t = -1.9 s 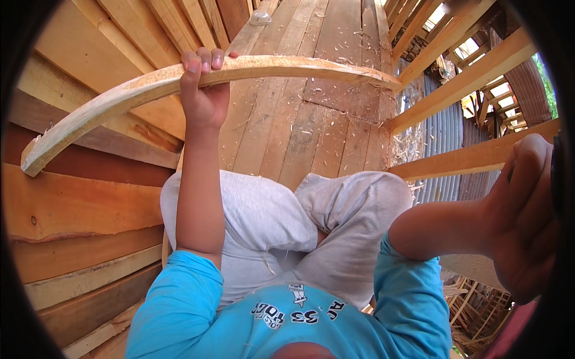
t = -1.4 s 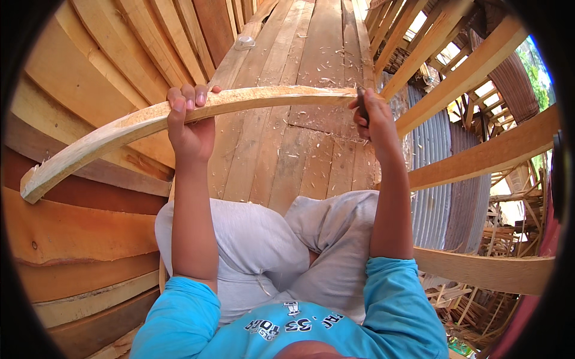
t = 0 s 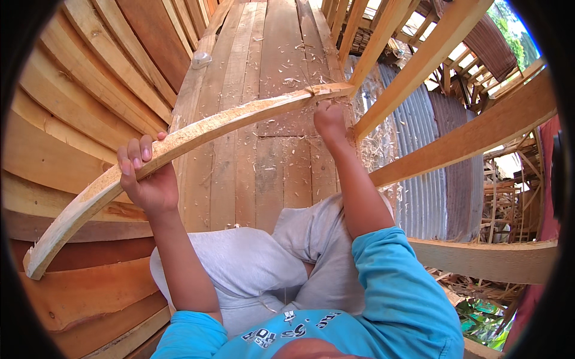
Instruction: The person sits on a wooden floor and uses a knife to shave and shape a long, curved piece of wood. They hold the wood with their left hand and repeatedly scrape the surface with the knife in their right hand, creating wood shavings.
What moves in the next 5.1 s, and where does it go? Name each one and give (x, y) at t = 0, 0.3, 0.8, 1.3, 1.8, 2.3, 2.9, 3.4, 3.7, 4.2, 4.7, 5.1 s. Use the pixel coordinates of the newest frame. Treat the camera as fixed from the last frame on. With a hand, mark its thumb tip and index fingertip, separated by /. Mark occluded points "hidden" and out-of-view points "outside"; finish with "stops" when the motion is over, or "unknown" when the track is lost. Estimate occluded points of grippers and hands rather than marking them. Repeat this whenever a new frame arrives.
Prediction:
knife with dark handle: (314, 97) (322, 96) (324, 95) (325, 93) (328, 92) (326, 94) (327, 97) (331, 96) (294, 104) (286, 101) (311, 95) (288, 103)
right hand: (326, 100)/(321, 115) (333, 97)/(328, 111) (336, 98)/(330, 113) (337, 98)/(332, 114) (341, 95)/(338, 110) (340, 95)/(337, 110) (334, 99)/(327, 113) (340, 100)/(332, 113) (310, 101)/(312, 117) (307, 102)/(310, 121) (326, 95)/(324, 114) (302, 101)/(304, 117)

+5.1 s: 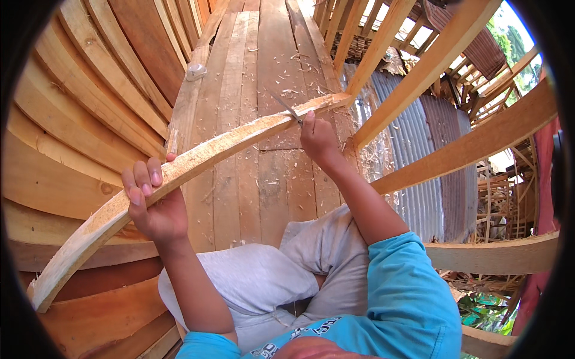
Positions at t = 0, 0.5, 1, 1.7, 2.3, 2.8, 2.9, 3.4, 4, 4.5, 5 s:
long curved piece of wood: (199, 156) (199, 158) (201, 159) (207, 153) (197, 159) (192, 163) (194, 161) (203, 156) (214, 149) stops
knife with dark handle: (295, 115) (287, 121) (304, 108) (329, 103) (333, 108) (329, 104) (332, 102) (348, 110) (338, 95) (336, 105) (337, 143)
right hand: (310, 113)/(310, 129) (303, 118)/(302, 140) (319, 110)/(317, 128) (336, 110)/(330, 125) (333, 115)/(342, 116) (327, 112)/(324, 116) (335, 109)/(329, 113) (341, 121)/(336, 121) (335, 103)/(331, 117) (338, 100)/(339, 114) (350, 152)/(350, 157)

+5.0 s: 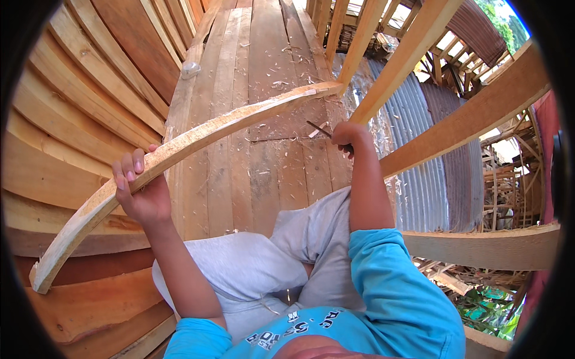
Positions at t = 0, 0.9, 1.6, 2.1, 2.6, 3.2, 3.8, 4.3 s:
long curved piece of wood: (187, 144) (183, 145) (183, 145) (181, 146) (173, 150) (170, 153) (176, 150) (175, 149)
knife with dark handle: (323, 131) (327, 116) (315, 112) (340, 116) (297, 102) (262, 105) (258, 106) (253, 108)
left hand: (120, 180)/(123, 185) (120, 174)/(126, 178) (121, 176)/(125, 181) (123, 174)/(127, 179) (125, 169)/(129, 176) (123, 175)/(126, 180) (120, 183)/(121, 184) (123, 183)/(123, 184)
right hand: (336, 139)/(338, 144) (327, 128)/(332, 126) (318, 124)/(326, 123) (340, 128)/(342, 126) (307, 121)/(314, 113) (283, 105)/(285, 124) (279, 109)/(286, 126) (277, 108)/(282, 127)

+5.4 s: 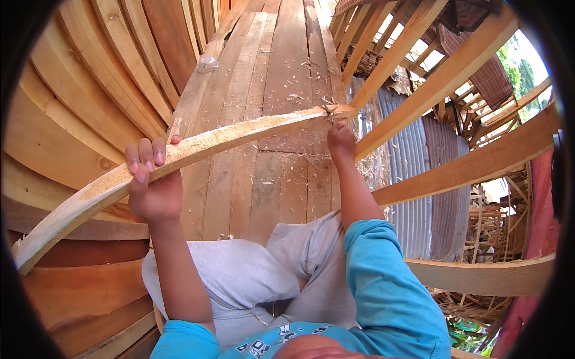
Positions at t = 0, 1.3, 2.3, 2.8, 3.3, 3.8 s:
long curved piece of wood: (199, 146) (200, 147) (165, 164) (172, 161) (198, 148) (205, 146)
knife with dark handle: (329, 115) (276, 123) (327, 120) (294, 122) (306, 117) (274, 113)
left hand: (140, 169)/(137, 171) (136, 173)/(134, 173) (159, 159)/(152, 162) (143, 163)/(140, 169) (132, 168)/(133, 171) (134, 165)/(135, 171)
right hand: (342, 121)/(335, 134) (294, 126)/(291, 147) (334, 133)/(330, 143) (307, 128)/(303, 147) (320, 121)/(316, 132) (299, 122)/(296, 136)

